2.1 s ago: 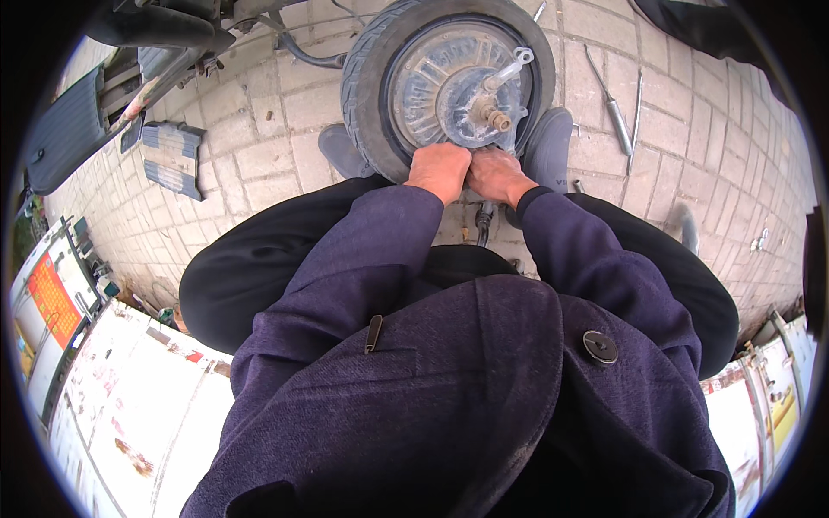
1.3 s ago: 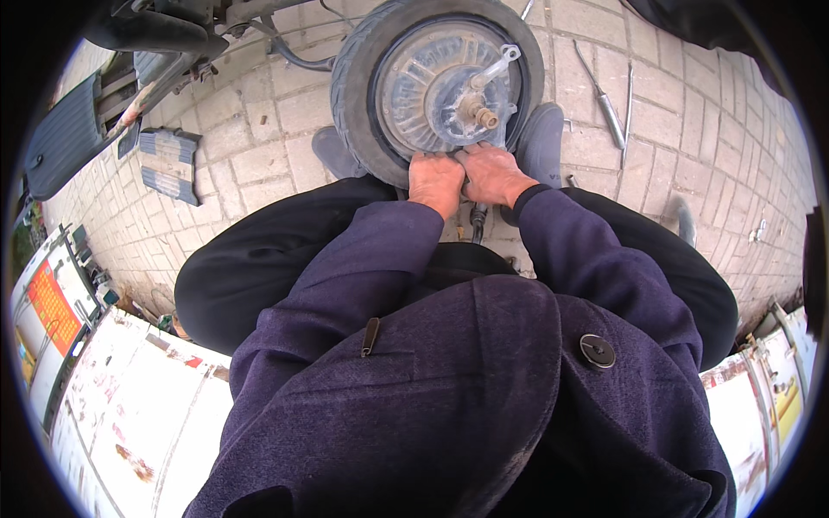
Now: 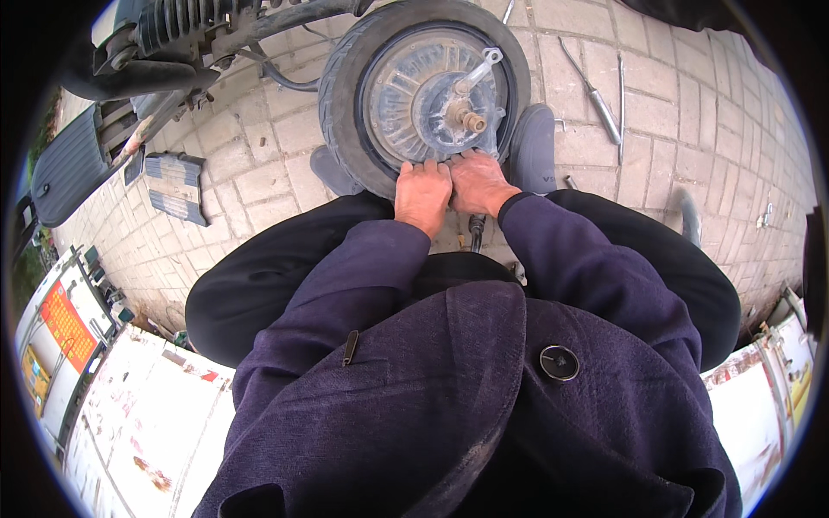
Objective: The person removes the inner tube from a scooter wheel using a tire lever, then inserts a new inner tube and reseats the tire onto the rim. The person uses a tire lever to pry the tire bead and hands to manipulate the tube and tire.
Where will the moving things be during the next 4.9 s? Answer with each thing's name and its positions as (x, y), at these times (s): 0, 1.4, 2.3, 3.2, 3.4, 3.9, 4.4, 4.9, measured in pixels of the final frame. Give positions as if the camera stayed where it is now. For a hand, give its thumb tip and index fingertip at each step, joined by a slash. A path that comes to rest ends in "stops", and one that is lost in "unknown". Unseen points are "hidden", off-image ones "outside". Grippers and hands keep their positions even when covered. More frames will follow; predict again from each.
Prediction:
left hand: (436, 188)/(437, 179) (448, 175)/(442, 172) (459, 163)/(444, 163) (450, 166)/(442, 158) (444, 170)/(443, 156) (427, 181)/(429, 171) stops
right hand: (451, 197)/(452, 176) (461, 163)/(464, 163) (468, 163)/(465, 158) (458, 165)/(458, 159) (455, 163)/(458, 159) (455, 155)/(461, 157) (454, 155)/(462, 154) (447, 177)/(459, 167)

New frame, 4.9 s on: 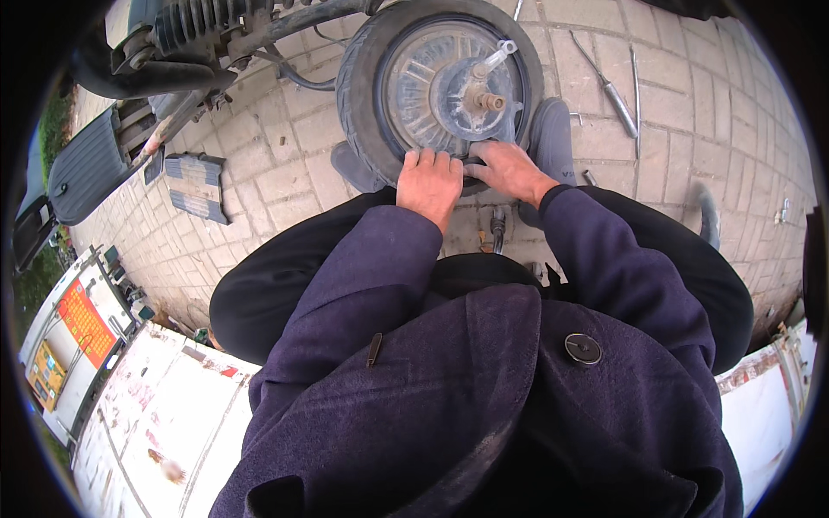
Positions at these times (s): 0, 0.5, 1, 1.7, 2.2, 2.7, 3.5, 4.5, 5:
black rubber inner tube: hidden hidden hidden (492, 152) (487, 148) (477, 152) (450, 172) hidden hidden
left hand: (447, 181)/(447, 172) (449, 180)/(452, 170) (472, 179)/(459, 161) (483, 164)/(467, 159) (482, 160)/(464, 157) (482, 166)/(467, 157) (425, 179)/(425, 167) (434, 184)/(431, 179) (433, 185)/(431, 179)
right hand: (466, 172)/(478, 162) (465, 148)/(475, 155) (473, 157)/(481, 158) (512, 192)/(502, 165) (511, 189)/(499, 164) (492, 167)/(487, 148) (465, 174)/(475, 162) (460, 177)/(463, 167) (456, 181)/(455, 167)

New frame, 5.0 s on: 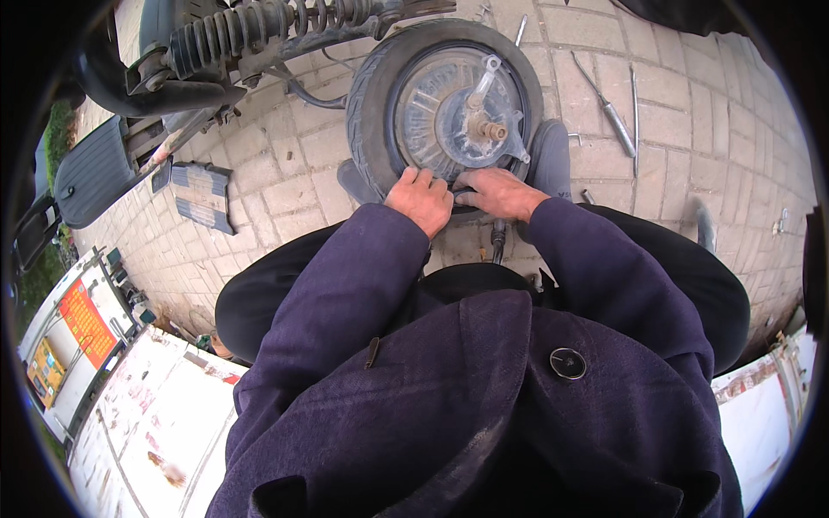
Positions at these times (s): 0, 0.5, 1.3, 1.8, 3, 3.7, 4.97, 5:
left hand: (436, 205)/(434, 200) (439, 202)/(437, 194) (439, 199)/(437, 189) (462, 193)/(459, 177) (470, 172)/(455, 172) (486, 179)/(463, 174) (479, 187)/(467, 183) (479, 186)/(466, 182)
right hand: (458, 201)/(458, 188) (456, 182)/(461, 182) (462, 180)/(472, 177) (480, 192)/(479, 174) (501, 207)/(502, 196) (501, 189)/(505, 157) (488, 180)/(494, 177) (488, 179)/(494, 177)

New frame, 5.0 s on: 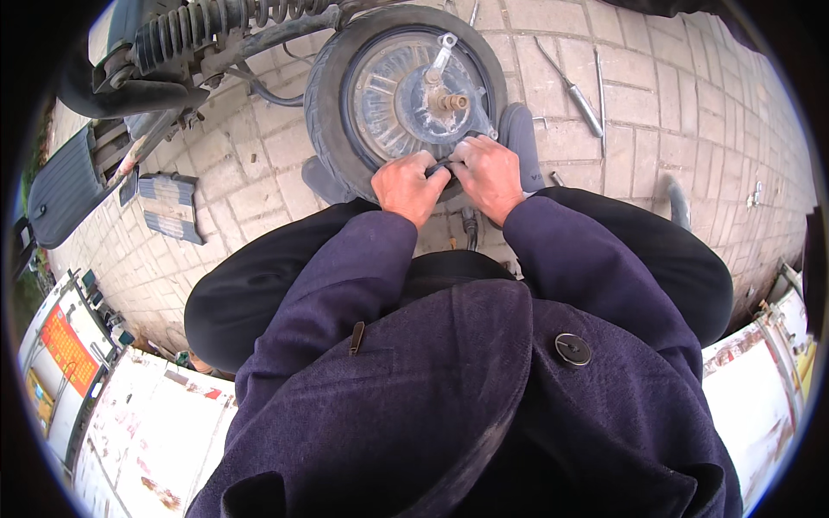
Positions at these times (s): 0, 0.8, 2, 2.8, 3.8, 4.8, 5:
black rubber inner tube: (439, 166) (460, 166) (432, 148) (405, 159) hidden (405, 185) (409, 175)
left hand: (444, 172)/(431, 169) (452, 183)/(433, 174) (441, 156)/(421, 154) (385, 174)/(374, 134) (371, 136)/(303, 125) (370, 153)/(302, 126) (373, 153)/(304, 127)
right hand: (453, 164)/(460, 161) (453, 158)/(456, 180) (448, 138)/(455, 146) (439, 152)/(422, 135) (412, 181)/(398, 170) (435, 178)/(431, 166) (450, 170)/(445, 159)

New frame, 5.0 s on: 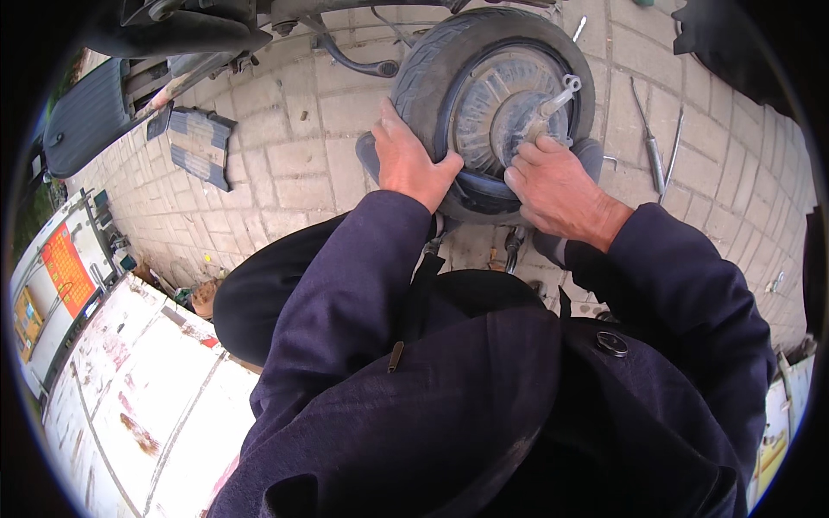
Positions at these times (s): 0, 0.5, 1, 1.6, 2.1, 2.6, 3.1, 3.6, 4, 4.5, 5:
scooter wheel with black tire: (492, 114) (496, 108) (499, 109) (503, 109) (497, 111) (498, 111) (509, 106) (513, 104) (507, 106) (496, 114) (490, 113)
black rubber inner tube: (483, 188) hidden hidden (492, 172) (472, 171) (469, 163) (467, 155) (487, 162) (477, 152) (459, 144) (438, 148)
left hand: (449, 153)/(379, 103) (448, 130)/(383, 80) (447, 134)/(392, 68) (464, 130)/(408, 61) (454, 107)/(396, 66) (447, 119)/(395, 72) (466, 102)/(419, 37) (463, 79)/(418, 39) (436, 75)/(404, 47) (448, 164)/(392, 106) (427, 155)/(372, 97)
right hand: (526, 196)/(524, 183) (484, 204)/(473, 174) (474, 205)/(475, 186) (524, 195)/(525, 167) (503, 186)/(496, 146) (463, 181)/(462, 154) (492, 185)/(493, 156) (521, 188)/(526, 156) (511, 177)/(521, 147) (482, 169)/(487, 132) (445, 179)/(466, 155)

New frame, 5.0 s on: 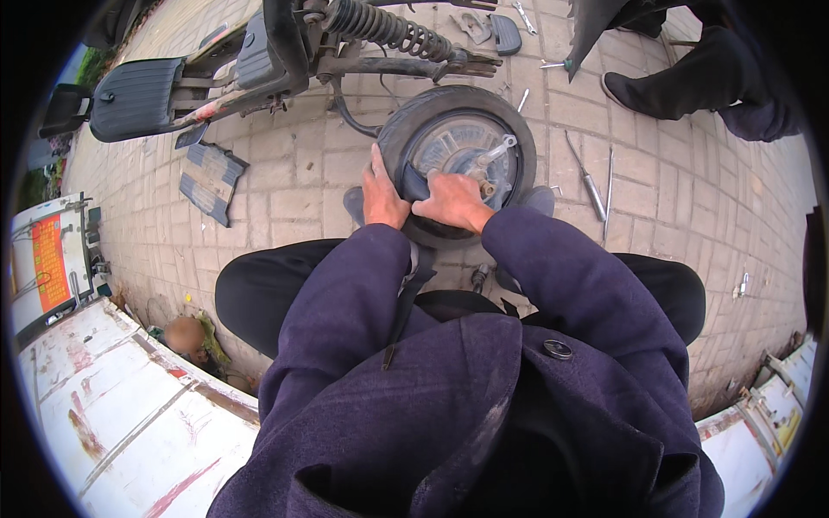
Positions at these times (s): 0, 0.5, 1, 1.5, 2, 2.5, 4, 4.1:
black rubber inner tube: (416, 185) (412, 218) (415, 216) (420, 200) (434, 186) stops
left hand: (406, 197)/(371, 144) (396, 194)/(368, 141) (396, 193)/(365, 141) (402, 191)/(373, 134) (412, 182)/(380, 128) (429, 218)/(400, 196) (463, 213)/(459, 209) (465, 212)/(459, 209)
right hand: (420, 208)/(437, 194) (394, 199)/(411, 178) (395, 189)/(409, 174) (413, 188)/(428, 179) (427, 174)/(443, 162) (473, 252)/(481, 235) (462, 243)/(470, 221) (462, 242)/(471, 223)

